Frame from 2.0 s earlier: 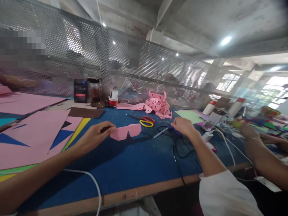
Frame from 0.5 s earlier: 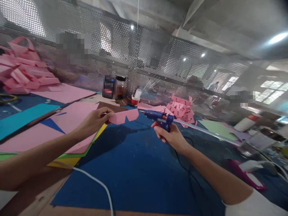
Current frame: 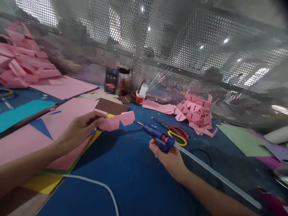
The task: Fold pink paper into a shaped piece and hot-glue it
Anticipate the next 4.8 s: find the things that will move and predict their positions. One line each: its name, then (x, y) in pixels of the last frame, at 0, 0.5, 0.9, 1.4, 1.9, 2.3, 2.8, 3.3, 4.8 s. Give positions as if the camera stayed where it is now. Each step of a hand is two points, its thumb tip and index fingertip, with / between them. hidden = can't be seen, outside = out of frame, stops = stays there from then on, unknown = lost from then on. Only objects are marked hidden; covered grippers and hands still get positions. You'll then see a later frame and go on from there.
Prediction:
folded pink paper glasses cutout: (117, 121) (119, 129) (119, 131) (119, 132) stops
blue hot glue gun: (159, 137) (151, 144) (149, 145) (146, 148) stops
left hand: (105, 119)/(107, 119) (108, 127)/(107, 127) (109, 128)/(108, 128) (110, 129)/(109, 130) (111, 130)/(109, 131) stops
right hand: (150, 144)/(150, 146) (145, 151)/(149, 155) (143, 153)/(150, 156) (141, 155)/(149, 159) (142, 154)/(151, 159) stops

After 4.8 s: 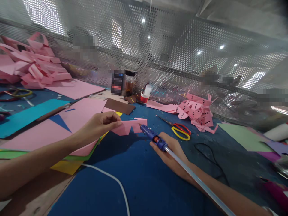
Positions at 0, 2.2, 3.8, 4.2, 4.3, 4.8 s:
blue hot glue gun: (155, 137) (171, 121) (170, 122) (171, 122) (171, 121) (176, 122)
right hand: (152, 143)/(160, 147) (168, 125)/(170, 129) (167, 127)/(170, 130) stops

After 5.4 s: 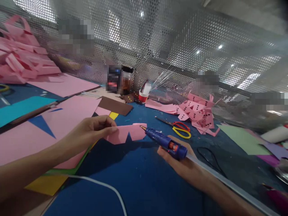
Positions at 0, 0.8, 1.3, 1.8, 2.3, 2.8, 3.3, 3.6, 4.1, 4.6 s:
blue hot glue gun: (168, 143) (160, 150) stops
right hand: (160, 151)/(164, 153) (161, 157)/(158, 153) (161, 159)/(158, 154) (161, 157)/(158, 154) (160, 158)/(158, 154) (160, 158)/(159, 154) (161, 158)/(160, 154) stops

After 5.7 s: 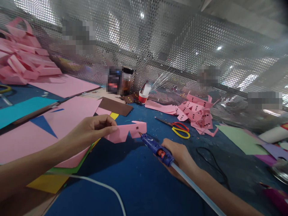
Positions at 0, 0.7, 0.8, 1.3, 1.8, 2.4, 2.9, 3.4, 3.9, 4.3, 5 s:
folded pink paper glasses cutout: (127, 131) (127, 131) (127, 131) (121, 122) (117, 118) (118, 119) (119, 120) (121, 123) (125, 128) stops
blue hot glue gun: (158, 149) (162, 145) (164, 144) (167, 138) (162, 140) (160, 141) (160, 140) (166, 141) (160, 144) (158, 145) (158, 146)
left hand: (118, 127)/(115, 130) (118, 127)/(114, 130) (118, 127)/(114, 130) (113, 120)/(110, 122) (109, 116)/(106, 118) (111, 117)/(108, 119) (111, 117)/(108, 119) (113, 120)/(110, 121) (117, 125)/(114, 128) stops
right hand: (160, 157)/(162, 155) (158, 152)/(167, 155) (159, 151)/(166, 156) (161, 145)/(163, 148) (158, 148)/(160, 150) (157, 148)/(159, 152) (157, 147)/(158, 148) (159, 147)/(160, 148) (155, 151)/(162, 156) (154, 152)/(163, 155) (154, 153)/(159, 154)

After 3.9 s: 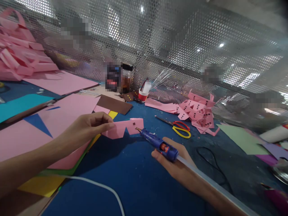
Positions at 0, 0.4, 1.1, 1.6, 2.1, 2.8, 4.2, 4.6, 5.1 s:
blue hot glue gun: (160, 145) (158, 146) (158, 146) (157, 146) (156, 146) (157, 147) (156, 148) (158, 147) (158, 146)

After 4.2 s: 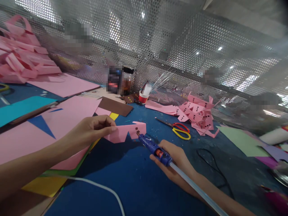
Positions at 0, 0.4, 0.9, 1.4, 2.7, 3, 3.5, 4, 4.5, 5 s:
right hand: (154, 157)/(157, 156) (155, 156)/(160, 156) (155, 153)/(161, 155) (155, 155)/(160, 156) (157, 157)/(160, 156) (158, 157)/(161, 156) (158, 157)/(161, 156) (159, 158)/(162, 156) stops

